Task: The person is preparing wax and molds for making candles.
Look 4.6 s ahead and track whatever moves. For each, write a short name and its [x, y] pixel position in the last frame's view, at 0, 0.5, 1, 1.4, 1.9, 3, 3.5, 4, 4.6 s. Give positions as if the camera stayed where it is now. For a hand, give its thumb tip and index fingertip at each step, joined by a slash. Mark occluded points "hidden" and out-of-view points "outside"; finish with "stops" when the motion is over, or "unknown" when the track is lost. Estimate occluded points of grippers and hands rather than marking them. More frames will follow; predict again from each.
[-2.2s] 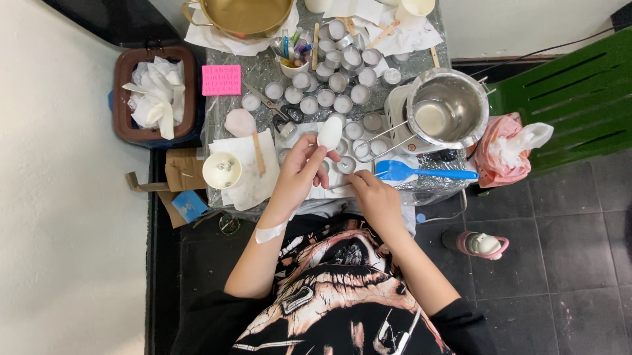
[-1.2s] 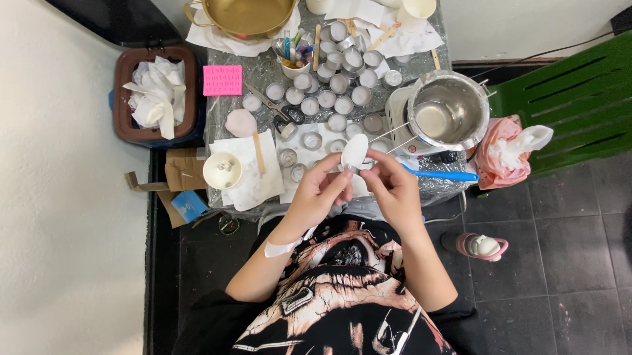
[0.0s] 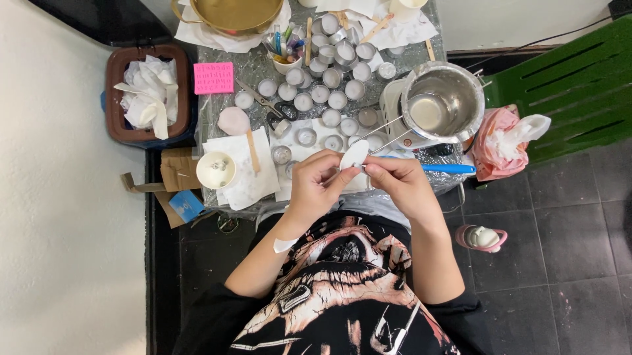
white wax-coated plastic spoon: [353, 158] [354, 154] [358, 155] [367, 151] [408, 113] [398, 100] [402, 97] [395, 100] [409, 106]
small metal scraper blade: [363, 168] hidden hidden hidden [418, 120] [475, 106] [419, 101] [401, 112] [416, 114]
left hand: [356, 168]/[349, 169] [361, 164]/[349, 165] [360, 167]/[361, 160] [369, 163]/[365, 160] [413, 122]/[401, 124] [399, 111]/[396, 112] [397, 109]/[402, 99] [390, 109]/[392, 99] [408, 121]/[403, 117]
right hand: [370, 170]/[361, 161] [372, 163]/[363, 152] [376, 168]/[372, 151] [384, 162]/[380, 148] [426, 123]/[421, 111] [455, 100]/[475, 111] [424, 111]/[423, 95] [401, 119]/[402, 88] [425, 116]/[418, 118]

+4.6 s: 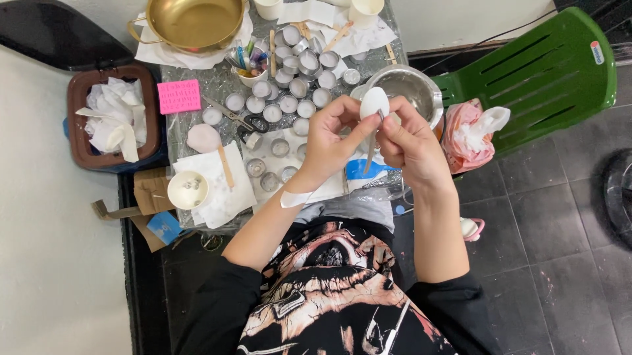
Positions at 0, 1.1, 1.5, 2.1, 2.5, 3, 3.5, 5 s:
white wax-coated plastic spoon: [373, 108] [375, 108] [376, 106] [380, 112] [377, 112] [372, 111] [364, 117] [355, 134]
small metal scraper blade: [381, 115] [386, 107] [409, 114] [418, 105] [431, 82] [427, 81] [382, 119] hidden
left hand: [374, 122]/[369, 119] [376, 121]/[369, 118] [375, 114]/[373, 109] [384, 125]/[380, 116] [375, 122]/[377, 111] [364, 118]/[373, 97] [359, 122]/[369, 106] [357, 140]/[369, 134]
right hand: [390, 116]/[384, 119] [394, 108]/[384, 115] [393, 123]/[396, 106] [395, 109]/[399, 108] [417, 89]/[424, 90] [422, 88]/[428, 86] [393, 125]/[394, 123] [430, 93]/[435, 95]

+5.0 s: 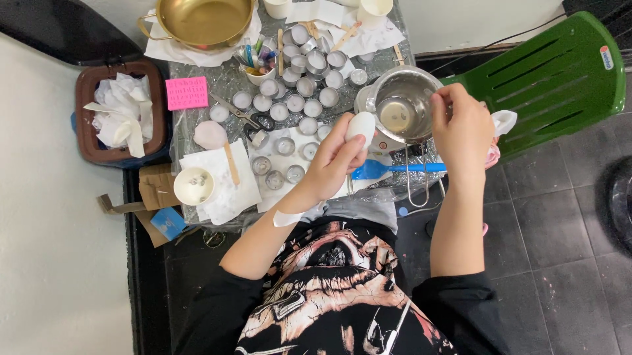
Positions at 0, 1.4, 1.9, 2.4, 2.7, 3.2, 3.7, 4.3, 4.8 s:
white wax-coated plastic spoon: [359, 133] [378, 115] [395, 109] [398, 112] [398, 113] [392, 109] [398, 109] [400, 114] [402, 113]
small metal scraper blade: hidden [431, 94] [424, 110] [433, 118] [431, 121] [422, 121] [431, 115] [432, 112] [422, 105]
left hand: [361, 139]/[373, 133] [375, 139]/[383, 126] [393, 129]/[394, 123] [394, 135]/[397, 129] [393, 135]/[396, 128] [386, 129]/[387, 122] [395, 129]/[390, 122] stops
right hand: [435, 94]/[440, 96] [421, 100]/[420, 94] [399, 119]/[403, 114] [408, 123]/[410, 122] [407, 123]/[410, 124] [406, 120]/[402, 112] [410, 114]/[410, 111] [412, 116]/[411, 112] [415, 116]/[402, 114]

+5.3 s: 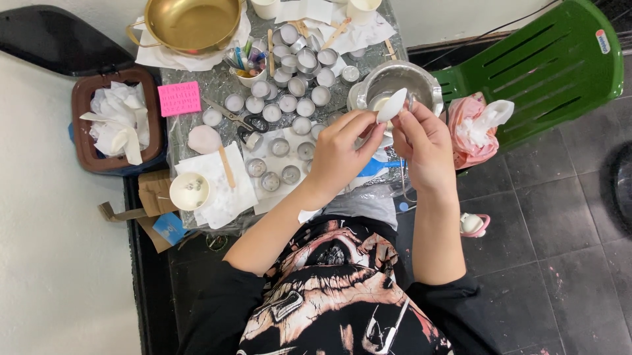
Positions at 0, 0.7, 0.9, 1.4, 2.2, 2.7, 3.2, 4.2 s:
white wax-coated plastic spoon: [391, 107] [397, 115] [384, 106] [369, 108] [368, 118] [370, 121] [351, 116] [358, 113]
small metal scraper blade: [412, 102] [425, 105] [420, 107] [424, 92] [416, 116] [410, 132] [433, 110] hidden
left hand: [383, 126]/[377, 120] [384, 130]/[379, 124] [377, 124]/[372, 118] [364, 126]/[374, 125] [359, 135]/[364, 140] [361, 136]/[369, 143] [340, 125]/[356, 138] [350, 137]/[360, 115]
right hand: [404, 112]/[396, 115] [406, 110]/[403, 107] [406, 112]/[402, 114] [417, 95]/[416, 89] [384, 140]/[380, 126] [398, 118]/[406, 112] [422, 107]/[419, 98] [372, 138]/[371, 137]

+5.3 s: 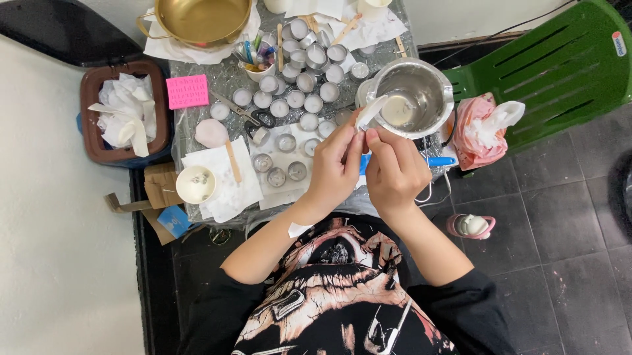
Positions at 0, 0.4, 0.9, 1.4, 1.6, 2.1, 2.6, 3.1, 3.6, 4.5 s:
white wax-coated plastic spoon: [369, 112] [368, 113] [371, 115] [366, 113] [367, 111] [367, 97] [374, 99] [375, 97] [378, 95] [369, 101]
left hand: [361, 135]/[364, 108] [360, 138]/[362, 110] [360, 142]/[363, 114] [358, 139]/[359, 112] [360, 136]/[365, 111] [358, 126]/[366, 114] [364, 129]/[368, 101] [367, 129]/[378, 113] [366, 127]/[371, 101] [364, 126]/[375, 104]
right hand: [374, 136]/[371, 135] [372, 131]/[370, 134] [375, 131]/[373, 135] [371, 127]/[369, 131] [372, 125]/[374, 129] [369, 114]/[376, 99] [371, 112]/[377, 107] [374, 111]/[382, 99] [377, 105]/[385, 100] [407, 116]/[407, 107]

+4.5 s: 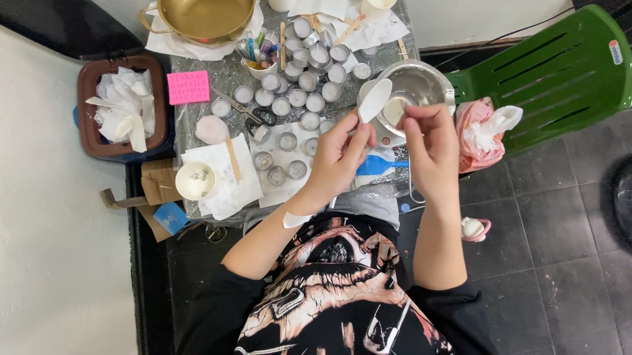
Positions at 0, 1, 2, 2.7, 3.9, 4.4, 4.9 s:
white wax-coated plastic spoon: [372, 105] [381, 119] [372, 114] [371, 119] [357, 116] [376, 115] [388, 113]
small metal scraper blade: hidden hidden hidden hidden [387, 135] [392, 117] [399, 111]
left hand: [367, 129]/[378, 108] [375, 135]/[378, 117] [368, 130]/[373, 116] [367, 132]/[372, 113] [359, 128]/[369, 115] [377, 138]/[382, 119] [389, 129]/[400, 112]
right hand: [409, 121]/[409, 112] [385, 139]/[385, 135] [379, 127]/[384, 128] [380, 136]/[386, 142] [389, 147]/[397, 146] [380, 121]/[388, 109] [396, 114]/[405, 102]

